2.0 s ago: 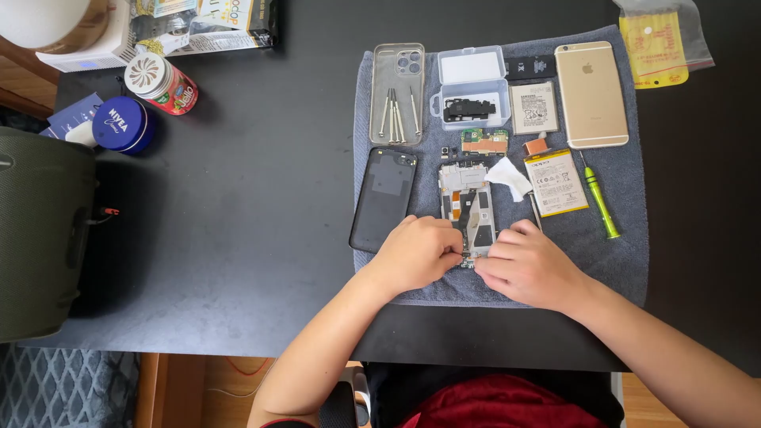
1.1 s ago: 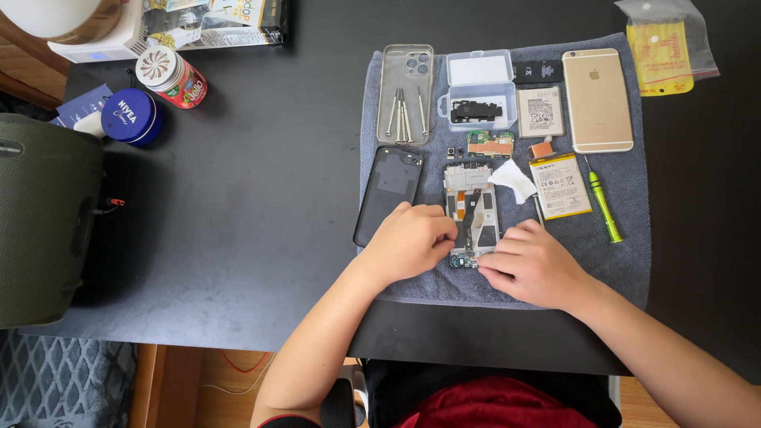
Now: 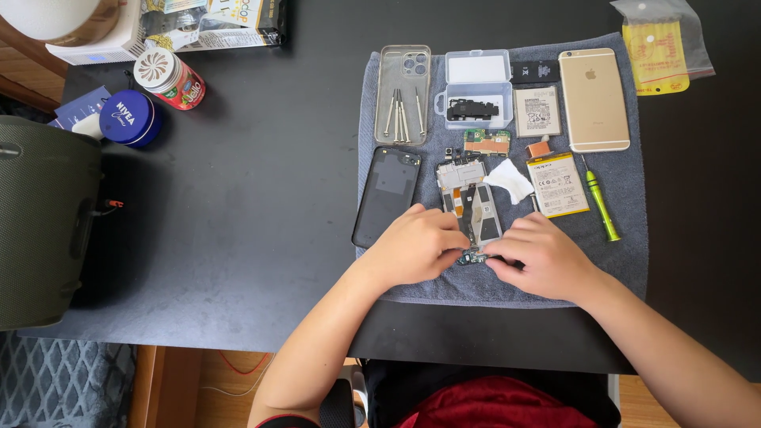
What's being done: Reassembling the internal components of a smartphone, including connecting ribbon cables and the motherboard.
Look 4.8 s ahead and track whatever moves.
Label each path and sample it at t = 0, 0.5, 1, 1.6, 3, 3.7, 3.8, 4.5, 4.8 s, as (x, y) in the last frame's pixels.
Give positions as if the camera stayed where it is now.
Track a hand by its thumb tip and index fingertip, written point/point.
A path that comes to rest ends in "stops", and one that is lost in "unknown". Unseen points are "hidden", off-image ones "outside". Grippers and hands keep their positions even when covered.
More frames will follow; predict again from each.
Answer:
left hand: (456, 254)/(460, 252) (460, 253)/(461, 255) (463, 254)/(453, 259) (456, 251)/(444, 258) (454, 254)/(446, 260) (459, 256)/(452, 261) (459, 258)/(451, 261) (460, 256)/(457, 261) (460, 257)/(461, 259)

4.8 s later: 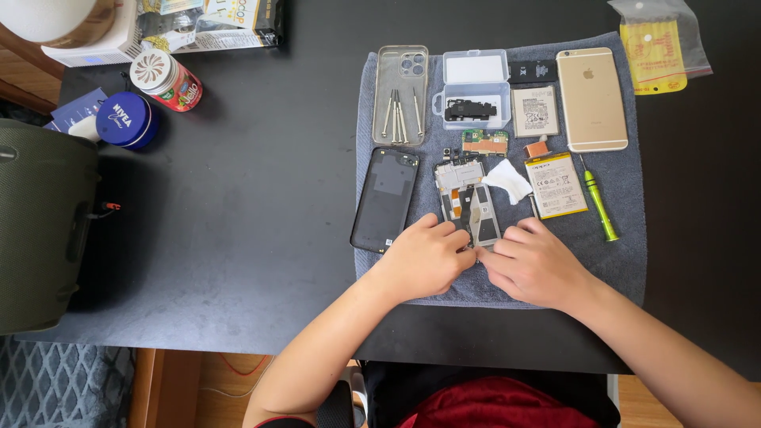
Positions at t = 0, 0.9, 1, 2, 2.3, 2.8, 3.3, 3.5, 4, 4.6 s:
thin antenna cable: hidden hidden hidden hidden hidden hidden hidden (530, 230) (494, 247) (485, 246)
left hand: (459, 258)/(460, 260) (460, 258)/(456, 263) (459, 258)/(456, 263) (457, 261)/(450, 266) (458, 263)/(449, 266) (462, 276)/(441, 251) (458, 268)/(443, 250) (452, 267)/(438, 250) (480, 256)/(483, 252) (470, 253)/(467, 258)
right hand: (490, 258)/(479, 255) (506, 242)/(495, 248) (507, 241)/(494, 246) (491, 260)/(484, 261) (494, 258)/(487, 260) (545, 216)/(544, 228) (520, 237)/(522, 239) (529, 230)/(534, 238) (504, 243)/(502, 255) (498, 240)/(496, 251)

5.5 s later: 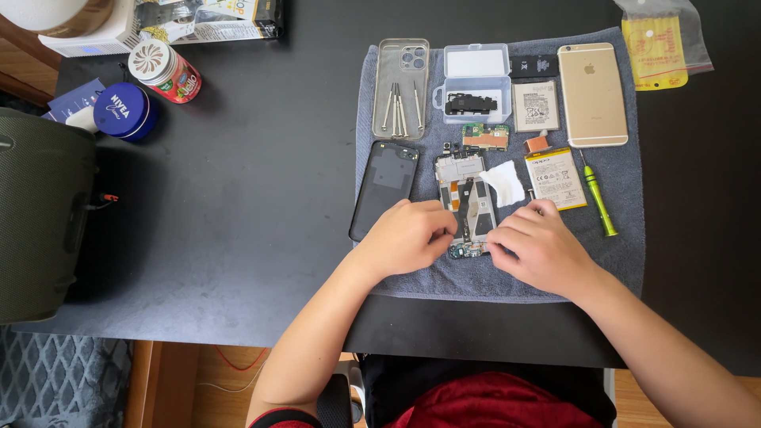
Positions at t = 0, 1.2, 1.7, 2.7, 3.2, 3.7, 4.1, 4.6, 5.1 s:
left hand: (447, 235)/(447, 239) (444, 248)/(443, 253) (446, 249)/(443, 254) (449, 255)/(449, 259) (447, 254)/(445, 258) (443, 243)/(439, 249) (442, 248)/(439, 254) stops

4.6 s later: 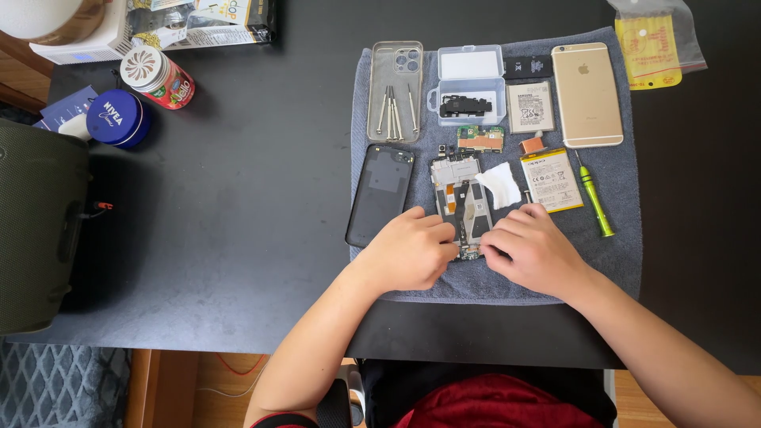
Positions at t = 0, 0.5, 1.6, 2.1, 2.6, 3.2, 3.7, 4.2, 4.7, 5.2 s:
left hand: (445, 253)/(438, 260) (444, 254)/(440, 259) (450, 258)/(448, 263) (449, 256)/(445, 260) (447, 255)/(443, 258) (446, 257)/(441, 261) (448, 255)/(442, 261) (448, 257)/(442, 261) (447, 256)/(443, 260) (448, 254)/(456, 256)
right hand: (487, 240)/(488, 249) (487, 240)/(488, 250) (485, 241)/(489, 250) (487, 240)/(489, 249) (489, 241)/(490, 248) (488, 241)/(491, 249) (489, 241)/(491, 250) (494, 240)/(496, 248) (494, 233)/(487, 237) (497, 230)/(487, 233)

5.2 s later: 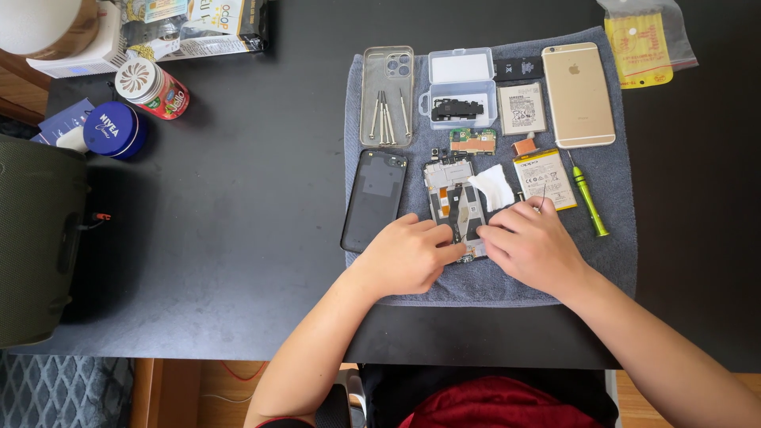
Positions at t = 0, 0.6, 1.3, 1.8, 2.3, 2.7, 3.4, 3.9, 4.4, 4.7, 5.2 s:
thin antenna cable: (543, 195) (552, 197) (555, 201) (551, 201) (551, 201) (536, 210) (511, 225) (570, 199) (577, 201) (577, 208) hidden
left hand: (442, 256)/(450, 259) (441, 252)/(454, 251) (440, 249)/(440, 254) (440, 246)/(436, 251) (449, 238)/(449, 235) (449, 234)/(448, 234) (456, 236)/(462, 233) (464, 248)/(451, 251) stops
right hand: (491, 232)/(481, 234) (500, 222)/(493, 228) (502, 223)/(497, 229) (500, 224)/(494, 231) (501, 224)/(494, 231) (500, 226)/(493, 229) (495, 235)/(482, 227) (565, 189)/(544, 199) (586, 188)/(552, 203) (589, 192)/(554, 206) (572, 212)/(542, 205)

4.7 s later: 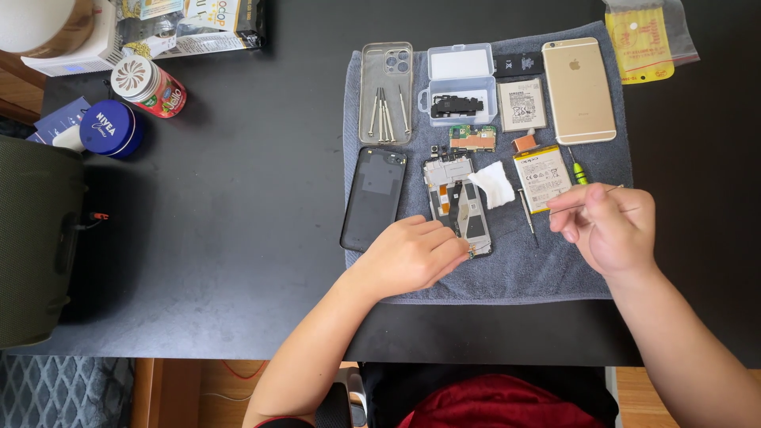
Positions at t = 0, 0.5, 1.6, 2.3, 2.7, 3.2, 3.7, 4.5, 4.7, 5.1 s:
thin antenna cable: (579, 206) hidden (536, 257) (537, 262) (536, 260) (529, 256) stops
left hand: (467, 250)/(456, 250) (467, 247)/(457, 249) (477, 256)/(482, 256) (476, 256)/(484, 254) (478, 255)/(481, 258) (478, 257)/(482, 257) (478, 261)/(487, 262) (475, 256)/(483, 256) (475, 256)/(483, 254) (479, 257)/(494, 257)
right hand: (590, 189)/(555, 204) (574, 210)/(544, 202) (494, 260)/(485, 257) (496, 260)/(494, 266) (498, 262)/(498, 272) (502, 263)/(498, 278) (494, 267)/(490, 283) (492, 267)/(490, 280) (494, 268)/(491, 284) (495, 273)/(492, 291)

